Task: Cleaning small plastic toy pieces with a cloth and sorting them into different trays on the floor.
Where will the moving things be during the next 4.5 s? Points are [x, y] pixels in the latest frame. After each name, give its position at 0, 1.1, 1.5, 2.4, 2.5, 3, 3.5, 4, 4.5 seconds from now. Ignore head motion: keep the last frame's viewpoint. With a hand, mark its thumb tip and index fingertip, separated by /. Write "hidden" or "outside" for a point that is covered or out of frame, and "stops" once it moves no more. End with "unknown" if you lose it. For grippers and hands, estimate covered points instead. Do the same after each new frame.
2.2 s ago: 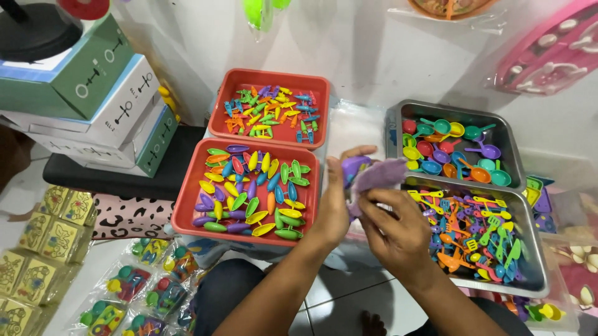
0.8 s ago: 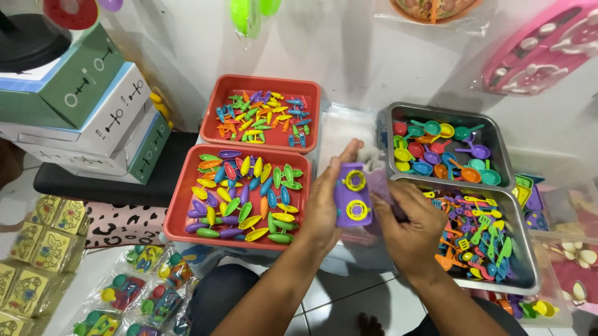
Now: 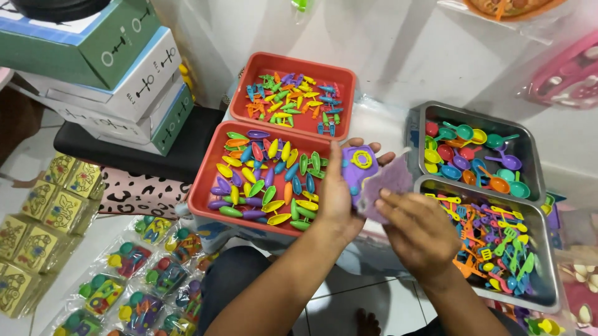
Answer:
purple and grey cloth: [387, 187] [386, 182] [370, 197] [388, 163] [352, 186] [384, 197] [393, 188] [401, 191] [398, 194]
purple toy stove with yellow burners: [360, 171] [354, 175] [352, 177] [368, 191] hidden hidden hidden hidden hidden
left hand: [332, 144]/[357, 143] [334, 162]/[387, 149] [323, 149]/[363, 143] [337, 150]/[371, 150] [315, 149]/[356, 146] [340, 151]/[364, 153] [379, 169]/[378, 140] [387, 179]/[405, 180] [380, 177]/[400, 169]
right hand: [383, 215]/[380, 202] [369, 216]/[367, 188] [366, 219]/[362, 193] [397, 206]/[392, 197] [352, 231]/[349, 201] [391, 226]/[384, 201] [373, 234]/[378, 184] [367, 238]/[394, 178] [364, 237]/[401, 161]

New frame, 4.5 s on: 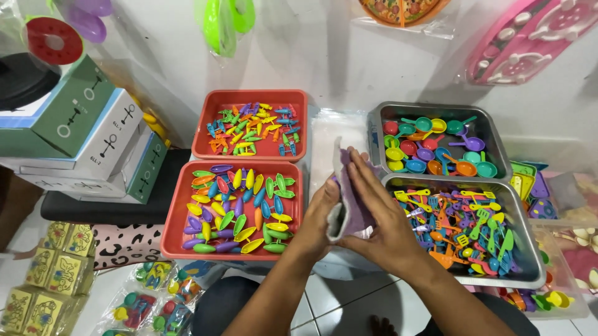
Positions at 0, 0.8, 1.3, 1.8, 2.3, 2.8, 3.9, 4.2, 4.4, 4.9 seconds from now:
purple and grey cloth: [351, 196] [329, 208] [352, 184] [335, 197] [334, 214] [388, 194] [349, 195] [344, 203] [347, 195] [425, 176]
purple toy stove with yellow burners: hidden [302, 184] [309, 181] [316, 179] [322, 177] [364, 221] [330, 168] [345, 166] [347, 172] [352, 189]
left hand: [328, 184]/[357, 169] [272, 172]/[305, 150] [312, 185]/[353, 154] [292, 164]/[340, 144] [293, 164]/[327, 149] [360, 188]/[384, 193] [320, 173]/[343, 154] [319, 174]/[340, 153] [325, 181]/[346, 167] [337, 176]/[353, 157]
right hand: [330, 243]/[346, 165] [338, 233]/[327, 204] [344, 217]/[332, 178] [327, 230]/[331, 193] [333, 223]/[333, 206] [391, 183]/[378, 175] [342, 219]/[339, 194] [336, 219]/[331, 201] [344, 220]/[339, 197] [419, 184]/[427, 159]

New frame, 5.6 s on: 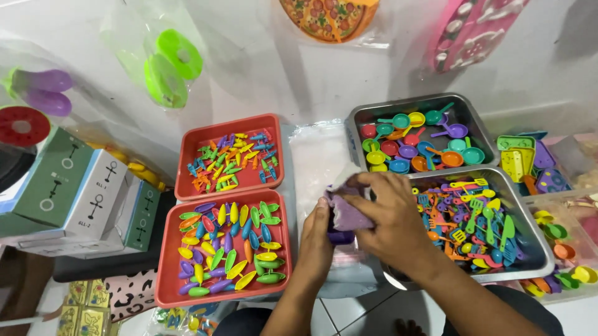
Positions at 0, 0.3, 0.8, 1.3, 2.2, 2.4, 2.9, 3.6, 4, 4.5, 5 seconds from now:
purple and grey cloth: [348, 207] [342, 224] [338, 217] [335, 225] [366, 211] [401, 179] [364, 223] [342, 211] [344, 205] [352, 212] [331, 232]
purple toy stove with yellow burners: [339, 230] [309, 206] [298, 209] [306, 199] [321, 208] [319, 212] [330, 202] [311, 205] [302, 215] [327, 213] [297, 207]
left hand: [320, 205]/[342, 202] [299, 198]/[324, 177] [290, 199]/[312, 173] [299, 202]/[320, 178] [294, 196]/[325, 186] [303, 200]/[325, 175] [332, 210]/[332, 171] [315, 189]/[338, 175] [302, 199]/[323, 175] [323, 208]/[340, 178] [282, 197]/[304, 168]
right hand: [357, 223]/[343, 197] [330, 250]/[321, 223] [352, 243]/[336, 232] [353, 236]/[328, 218] [353, 202]/[367, 217] [381, 183]/[384, 181] [354, 206]/[350, 203] [343, 230]/[332, 212] [353, 223]/[332, 204] [357, 215]/[342, 198] [337, 234]/[327, 223]

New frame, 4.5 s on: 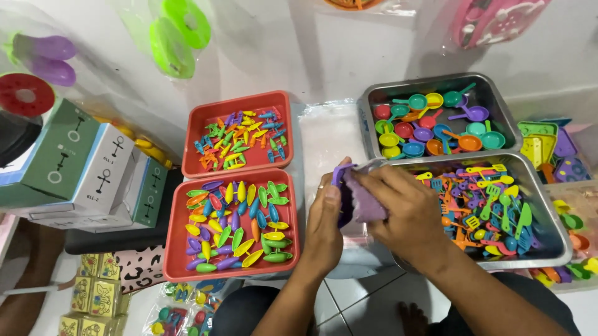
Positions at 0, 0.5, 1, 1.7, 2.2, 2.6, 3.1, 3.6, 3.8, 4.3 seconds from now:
purple and grey cloth: [363, 195] [340, 215] [340, 208] [350, 206] [346, 210] [392, 178] [404, 190] [368, 205] [379, 195] [359, 180]
purple toy stove with yellow burners: [342, 189] [317, 181] [317, 181] [322, 182] [326, 182] [332, 167] [333, 185] stops
left hand: [333, 189]/[351, 160] [291, 176]/[314, 149] [289, 182]/[319, 150] [294, 176]/[325, 158] [304, 179]/[328, 156] [330, 179]/[328, 152] [391, 189]/[361, 144] [365, 196]/[350, 191] [357, 202]/[348, 196] [320, 176]/[345, 178]
right hand: [367, 199]/[352, 180] [345, 217]/[336, 205] [342, 216]/[331, 200] [344, 212]/[331, 202] [337, 214]/[331, 203] [401, 163]/[403, 159] [405, 187]/[403, 161] [388, 185]/[390, 162] [396, 161]/[430, 183] [347, 217]/[344, 201]

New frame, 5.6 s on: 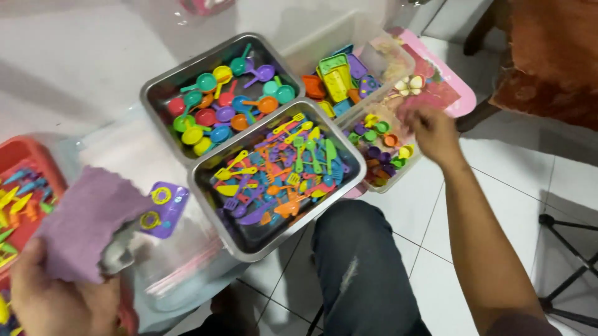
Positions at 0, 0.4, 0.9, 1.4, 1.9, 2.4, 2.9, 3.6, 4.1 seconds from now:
purple and grey cloth: [93, 224] [79, 221] [52, 242] [110, 221] [123, 239] [138, 233] [155, 230] [118, 232] [113, 217]
small purple toy pot: [373, 152] [373, 152] [404, 120] [82, 239] [137, 207] [126, 227] [127, 222] [118, 229] [143, 197]
left hand: [36, 245]/[64, 209] [93, 238]/[64, 217] [16, 273]/[26, 222] [97, 245]/[145, 231] [123, 239]/[133, 216] [109, 236]/[139, 205] [122, 229]/[152, 205] [107, 234]/[136, 211] [69, 238]/[110, 229]
right hand: [414, 120]/[406, 125] [372, 166]/[382, 149] [390, 125]/[396, 106] [109, 249]/[86, 213] [157, 220]/[145, 185] [157, 237]/[130, 205] [152, 223]/[129, 202] [136, 224]/[115, 209] [162, 205]/[151, 177]

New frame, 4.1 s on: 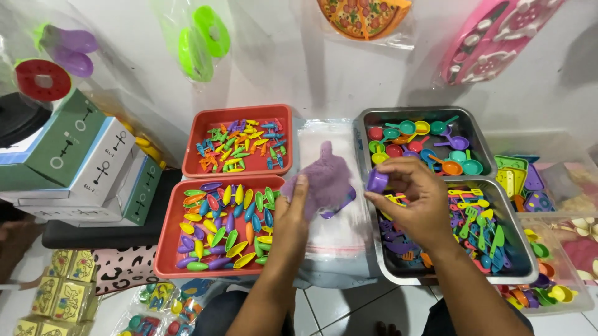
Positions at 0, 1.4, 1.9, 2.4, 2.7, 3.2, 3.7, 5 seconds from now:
purple and grey cloth: [322, 182] [337, 211] [350, 211] [346, 211] [348, 204] [311, 179] [255, 163] [274, 161]
small purple toy pot: [377, 181] [348, 213] [356, 208] [352, 210] [354, 210] [373, 184] [333, 195] [331, 180]
left hand: [300, 180]/[307, 188] [342, 225]/[345, 207] [344, 214]/[356, 208] [350, 224]/[343, 209] [336, 219]/[334, 198] [298, 175]/[309, 173] [239, 160]/[242, 155] [259, 166]/[261, 159]
right hand: [370, 193]/[379, 171] [345, 235]/[341, 203] [346, 240]/[357, 172] [341, 230]/[345, 186] [345, 220]/[350, 193] [369, 197]/[376, 174] [337, 204]/[326, 188] [470, 164]/[470, 150]

